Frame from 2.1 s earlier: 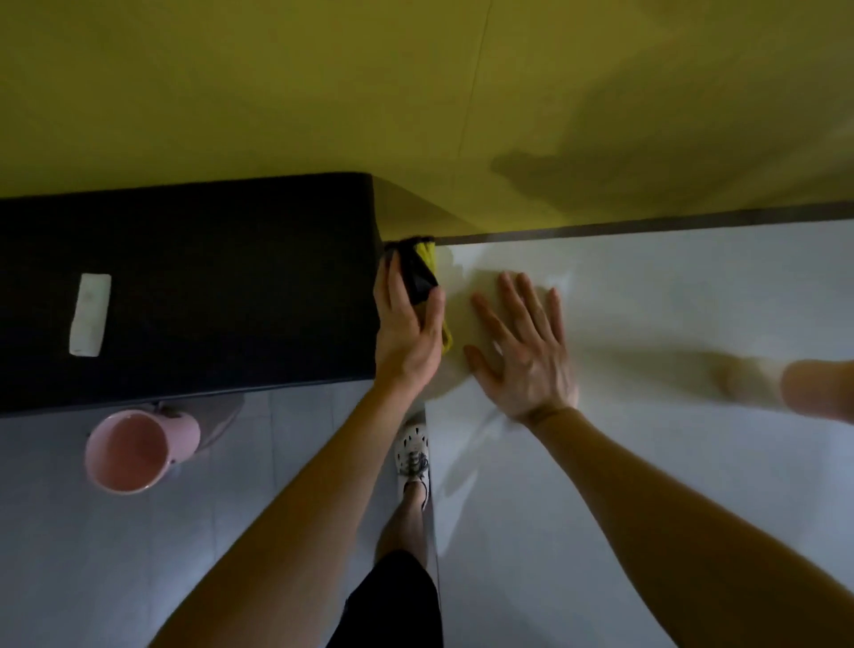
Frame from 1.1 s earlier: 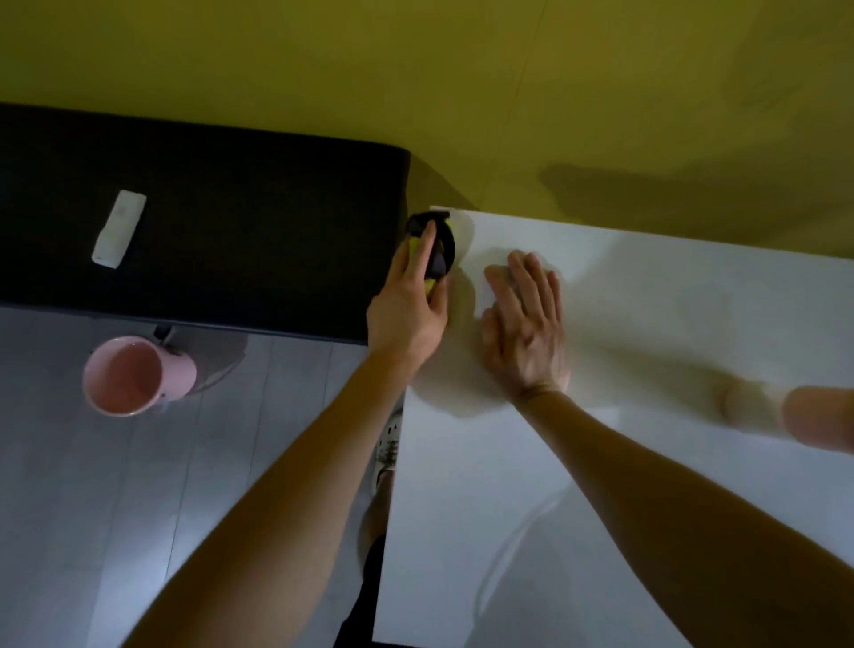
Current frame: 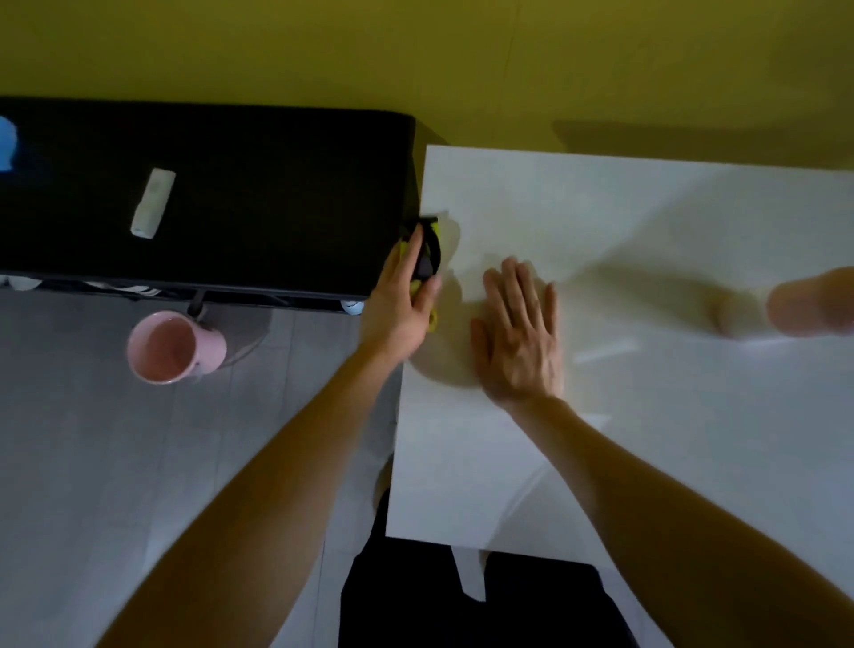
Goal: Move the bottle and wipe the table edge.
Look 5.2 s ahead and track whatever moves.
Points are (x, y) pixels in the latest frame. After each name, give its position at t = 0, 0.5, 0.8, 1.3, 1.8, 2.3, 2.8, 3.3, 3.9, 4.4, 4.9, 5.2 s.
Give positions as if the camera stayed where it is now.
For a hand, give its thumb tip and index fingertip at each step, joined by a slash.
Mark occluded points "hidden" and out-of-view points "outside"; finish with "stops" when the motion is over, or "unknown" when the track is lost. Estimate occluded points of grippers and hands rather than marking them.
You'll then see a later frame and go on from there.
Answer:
yellow cloth with black trim: (422, 257) (413, 308) (399, 445) (392, 501) (401, 409) (422, 240) (450, 129) (499, 174) (497, 149) (484, 149) (475, 147) (589, 148)
left hand: (439, 274)/(419, 228) (429, 323)/(409, 278) (414, 465)/(393, 411) (412, 526)/(390, 468) (418, 426)/(397, 376) (435, 258)/(415, 212) (463, 144)/(454, 89) (487, 164)/(471, 121) (458, 220)/(442, 192) (452, 222)/(432, 199) (456, 220)/(455, 199) (462, 212)/(454, 196)
right hand: (485, 315)/(499, 271) (481, 307)/(494, 266) (485, 324)/(488, 295) (478, 397)/(482, 358) (476, 395)/(493, 347) (498, 200)/(513, 161) (503, 202)/(514, 165) (560, 140)/(574, 117) (453, 123)/(471, 145) (419, 132)/(449, 154) (430, 144)/(439, 144) (570, 154)/(595, 159)

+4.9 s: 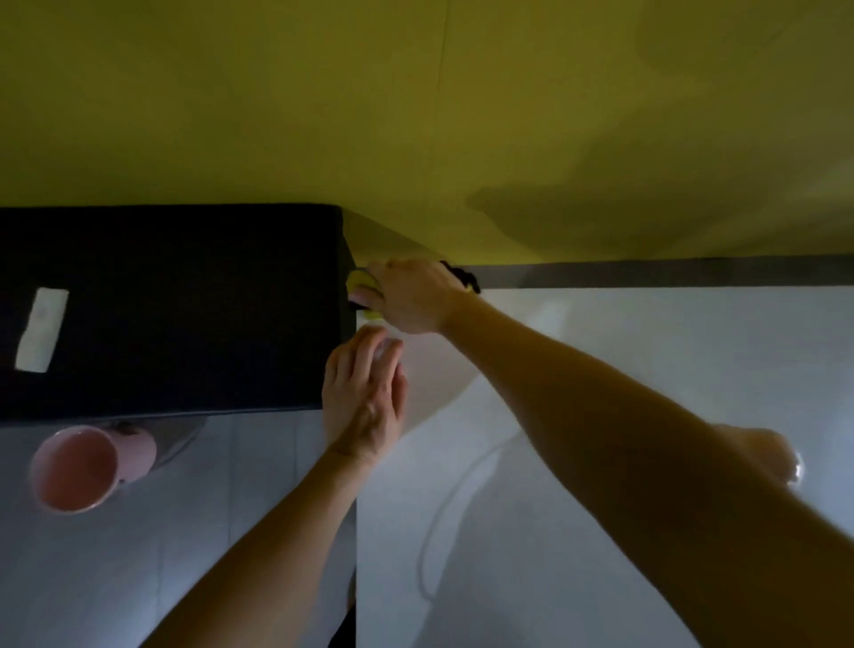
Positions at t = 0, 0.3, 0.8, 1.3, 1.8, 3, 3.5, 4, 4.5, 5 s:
yellow cloth with black trim: (407, 287) (518, 285) (585, 290) (567, 290) (536, 291) (711, 283) (687, 280) (698, 281) (754, 283) (804, 281)
left hand: (396, 365)/(393, 341) (401, 360)/(391, 341) (527, 388)/(480, 296) (523, 394)/(471, 305) (525, 395)/(465, 311) (581, 369)/(538, 305) (653, 376)/(675, 309) (645, 377)/(675, 307) (658, 377)/(680, 307) (694, 357)/(685, 301)
right hand: (359, 294)/(369, 281) (501, 295)/(525, 292) (584, 302)/(560, 272) (570, 296)/(552, 277) (541, 301)/(522, 278) (686, 290)/(696, 280) (671, 293)/(665, 282) (665, 289)/(670, 287) (711, 284)/(723, 288) (756, 276)/(757, 279)

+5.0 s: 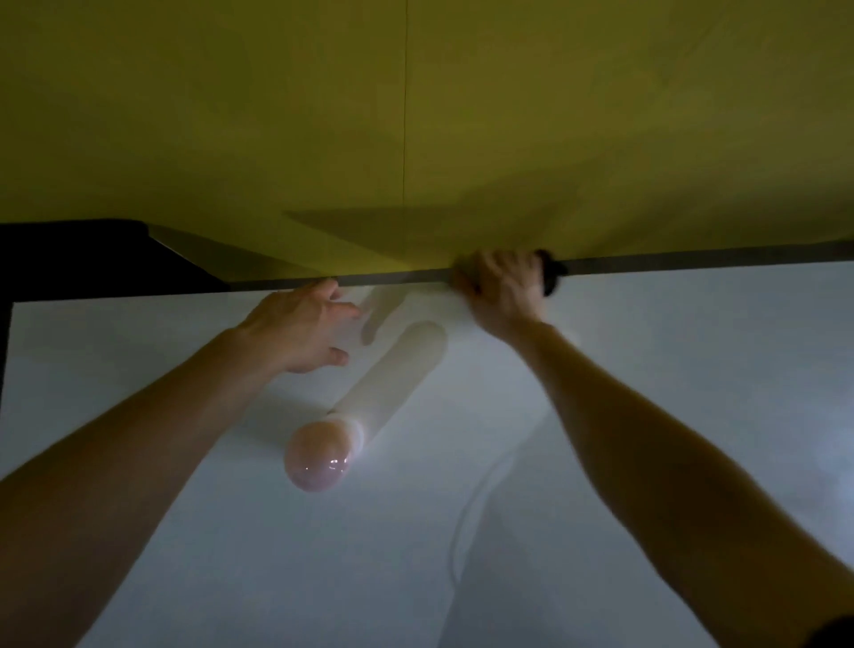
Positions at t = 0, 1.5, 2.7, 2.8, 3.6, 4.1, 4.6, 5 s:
yellow cloth with black trim: (507, 274) (571, 273) (660, 274) (755, 265) outside outside outside outside
left hand: (360, 354)/(367, 298) (509, 357)/(495, 322) (637, 365)/(618, 335) (686, 355)/(666, 323) (741, 329)/(729, 297) (743, 328)/(731, 296) (789, 334)/(767, 296) (853, 345)/(847, 305)
right hand: (455, 270)/(475, 274) (550, 284)/(555, 265) (629, 283)/(628, 267) (727, 271)/(726, 261) (842, 250)/(847, 260) outside outside outside

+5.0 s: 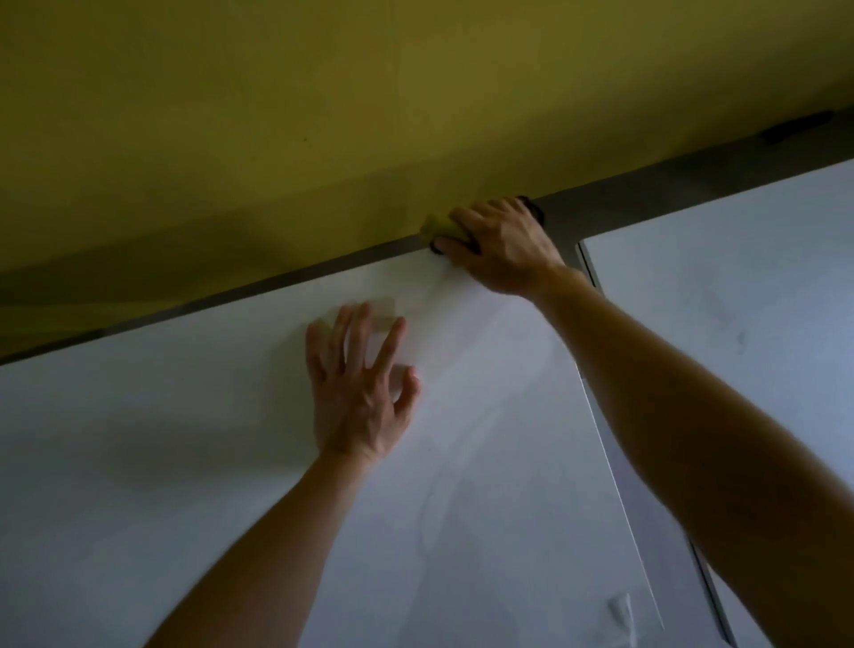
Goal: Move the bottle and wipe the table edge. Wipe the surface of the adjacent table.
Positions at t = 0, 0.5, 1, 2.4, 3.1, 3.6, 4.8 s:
yellow cloth with black trim: (474, 228) (527, 214) (520, 197) outside outside (812, 513) (779, 421)
left hand: (408, 362)/(394, 312) (409, 360)/(395, 311) (408, 359)/(394, 312) outside (775, 543)/(767, 467) (710, 375)/(683, 313) (665, 414)/(609, 289)
right hand: (440, 237)/(461, 234) (496, 215)/(515, 214) (507, 206)/(522, 201) outside outside (747, 510)/(778, 441) (735, 473)/(712, 400)

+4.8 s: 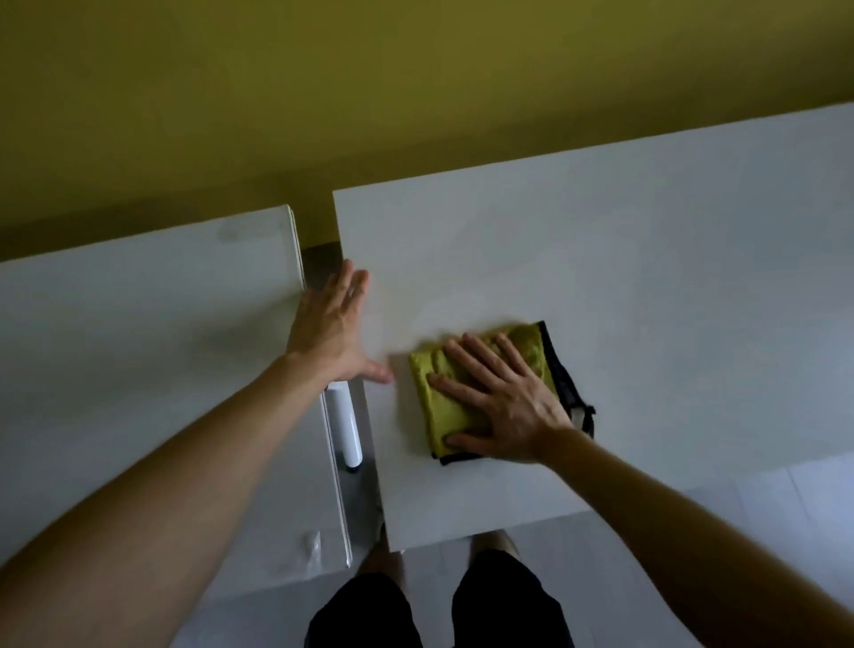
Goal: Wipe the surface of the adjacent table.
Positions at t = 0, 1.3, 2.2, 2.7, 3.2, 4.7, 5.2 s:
yellow cloth with black trim: (491, 390) (466, 292) (429, 231) (403, 222) (411, 227) (393, 304) (387, 285)
left hand: (399, 379)/(360, 266) (411, 371)/(370, 276) (368, 277)/(315, 198) (367, 280)/(324, 218) (357, 274)/(324, 225) (382, 379)/(306, 309) (384, 382)/(306, 306)
right hand: (449, 435)/(435, 368) (421, 314)/(411, 267) (384, 234)/(388, 191) (358, 222)/(363, 187) (361, 231)/(371, 195) (348, 334)/(337, 287) (343, 314)/(329, 277)

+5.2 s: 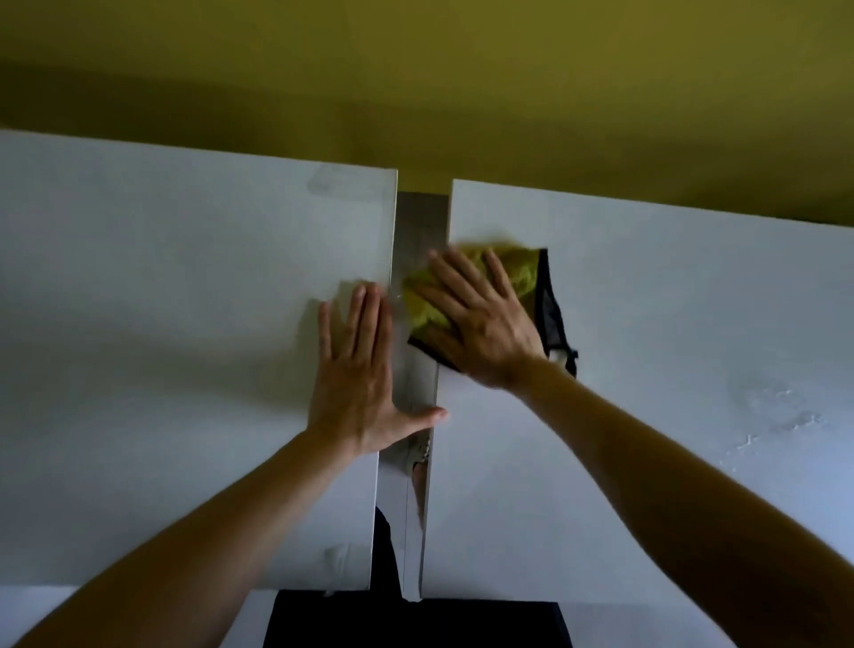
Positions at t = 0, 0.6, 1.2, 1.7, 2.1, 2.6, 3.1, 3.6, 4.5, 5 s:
yellow cloth with black trim: (483, 305) (496, 216) (498, 287) (491, 333) (494, 381) (561, 399) (632, 418) (663, 450) (631, 548) (740, 488)
left hand: (452, 412)/(383, 298) (448, 414)/(379, 300) (451, 410)/(380, 297) (455, 411)/(381, 296) (451, 424)/(383, 298) (410, 436)/(383, 295) (377, 500)/(354, 374) (371, 497)/(352, 369) (443, 502)/(446, 419) (584, 516)/(593, 365)
right hand: (425, 322)/(418, 273) (427, 198)/(437, 163) (433, 307)/(446, 246) (437, 357)/(444, 308) (444, 391)/(459, 354) (522, 394)/(539, 362) (588, 400)/(614, 371) (614, 435)/(645, 411) (594, 532)/(627, 511) (701, 468)/(731, 444)

